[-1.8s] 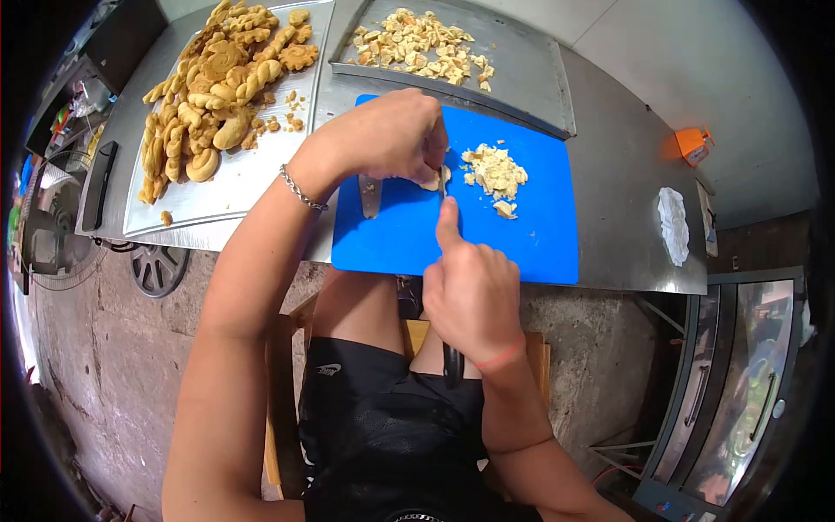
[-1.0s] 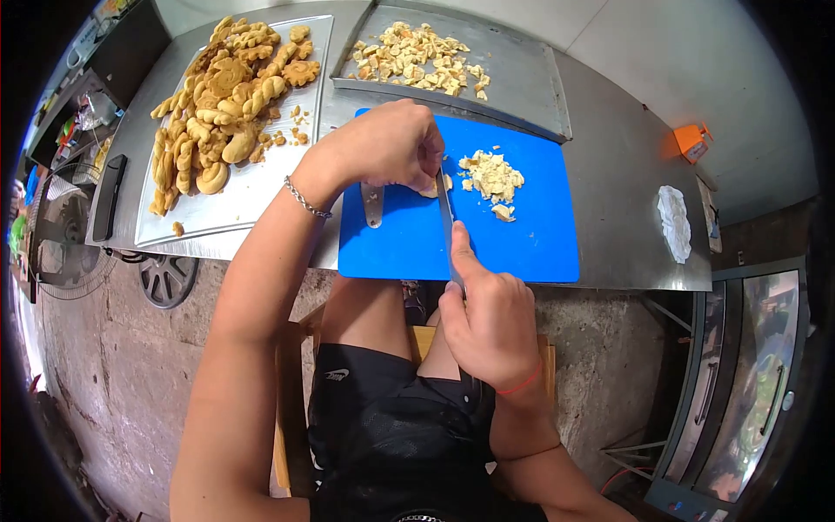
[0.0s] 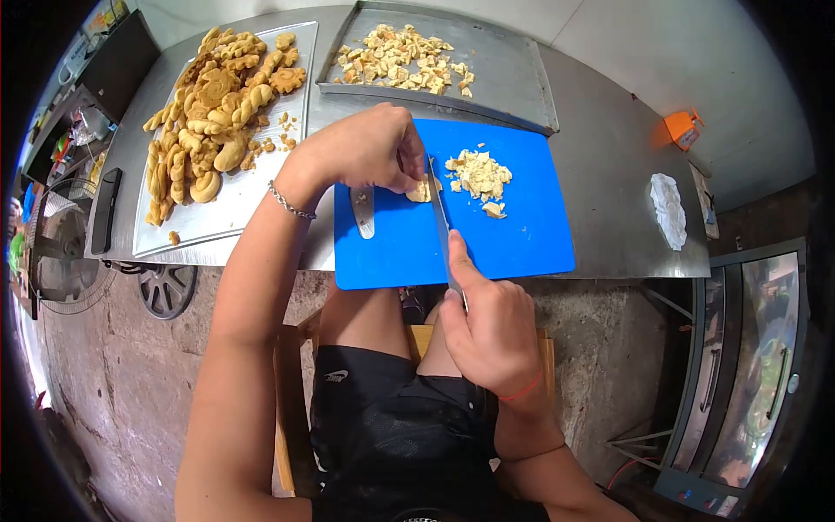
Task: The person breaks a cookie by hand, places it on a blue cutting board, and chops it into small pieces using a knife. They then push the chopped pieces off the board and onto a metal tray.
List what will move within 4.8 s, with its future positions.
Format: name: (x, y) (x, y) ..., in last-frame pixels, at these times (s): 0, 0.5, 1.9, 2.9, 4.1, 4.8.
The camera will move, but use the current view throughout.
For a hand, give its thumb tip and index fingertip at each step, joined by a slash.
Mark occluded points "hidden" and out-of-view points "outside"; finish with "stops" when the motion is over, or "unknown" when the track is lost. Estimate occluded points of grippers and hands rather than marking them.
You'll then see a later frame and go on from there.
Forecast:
black-handled knife: (447, 254) (429, 236) (433, 245) (433, 259) stops
left hand: (405, 189)/(414, 178) (404, 190)/(412, 177) (401, 195)/(407, 184) (404, 195)/(407, 182) (398, 191)/(401, 181) (398, 192)/(397, 179)
right hand: (453, 298)/(455, 237) (427, 266)/(431, 213) (434, 277)/(437, 222) (433, 301)/(439, 242) stops

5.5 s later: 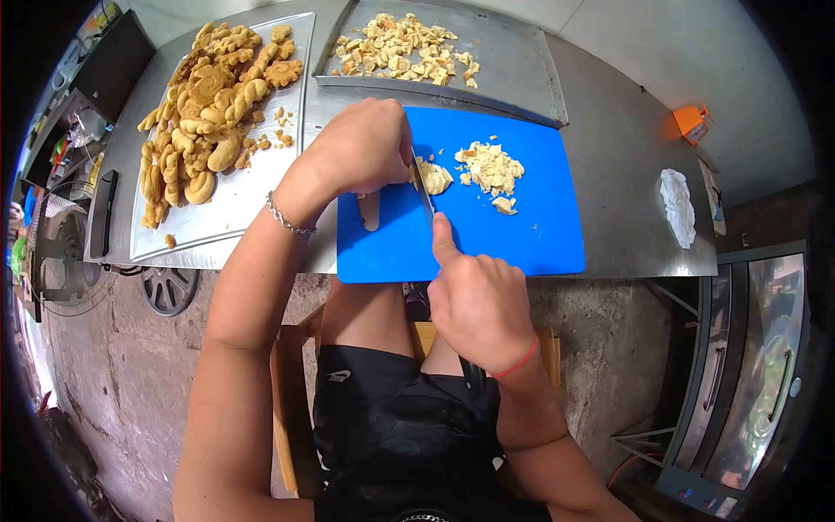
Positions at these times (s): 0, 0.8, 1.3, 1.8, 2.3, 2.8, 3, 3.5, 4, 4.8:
black-handled knife: (440, 238) (424, 238) (432, 240) (436, 231) (530, 222) (580, 193) (592, 201) (586, 186) stops
pile of chopped cookie pieces: (491, 170) (491, 170) (491, 170) (491, 170) (491, 170) (491, 170) (491, 170) (506, 166) (527, 177) (533, 168)
left hand: (396, 175)/(395, 163) (397, 171)/(395, 161) (399, 176)/(395, 163) (399, 185)/(398, 170) (405, 168)/(406, 160) (419, 138)/(422, 136) (418, 124)/(422, 116) (489, 219)/(475, 128) (530, 195)/(522, 151) (477, 138)/(472, 126)
right hand: (442, 279)/(444, 222) (422, 273)/(429, 220) (434, 277)/(437, 222) (442, 265)/(442, 209) (532, 252)/(536, 195) (596, 209)/(590, 184) (606, 212)/(603, 190) (592, 192)/(596, 181) (594, 193)/(598, 183) (597, 194)/(603, 185)

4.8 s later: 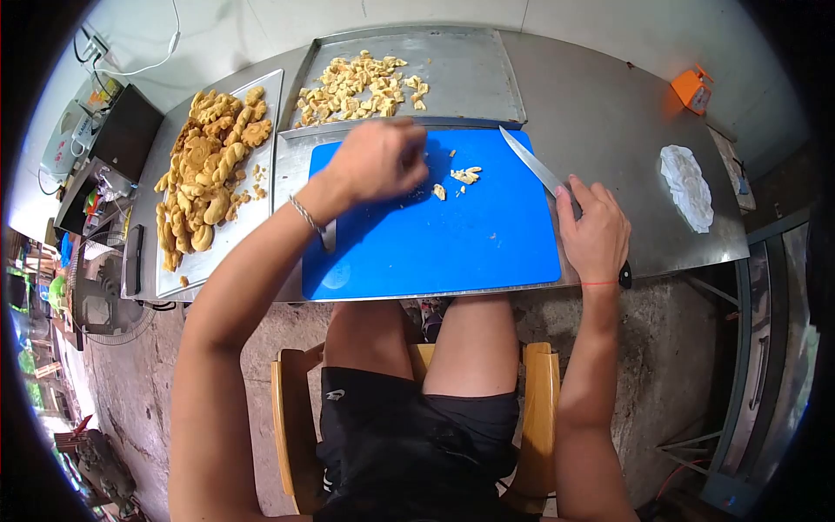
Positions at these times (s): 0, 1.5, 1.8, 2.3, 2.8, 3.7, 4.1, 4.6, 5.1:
pile of chopped cookie pieces: (459, 177) (459, 177) (459, 177) (453, 186) (449, 189) (449, 189) (449, 189) (426, 129) (356, 69)
left hand: (416, 160)/(411, 150) (441, 152)/(471, 154) (411, 159)/(441, 165) (426, 175)/(456, 170) (373, 163)/(396, 153) (381, 176)/(407, 152) (432, 193)/(468, 188) (429, 138)/(437, 137) (364, 85)/(363, 55)

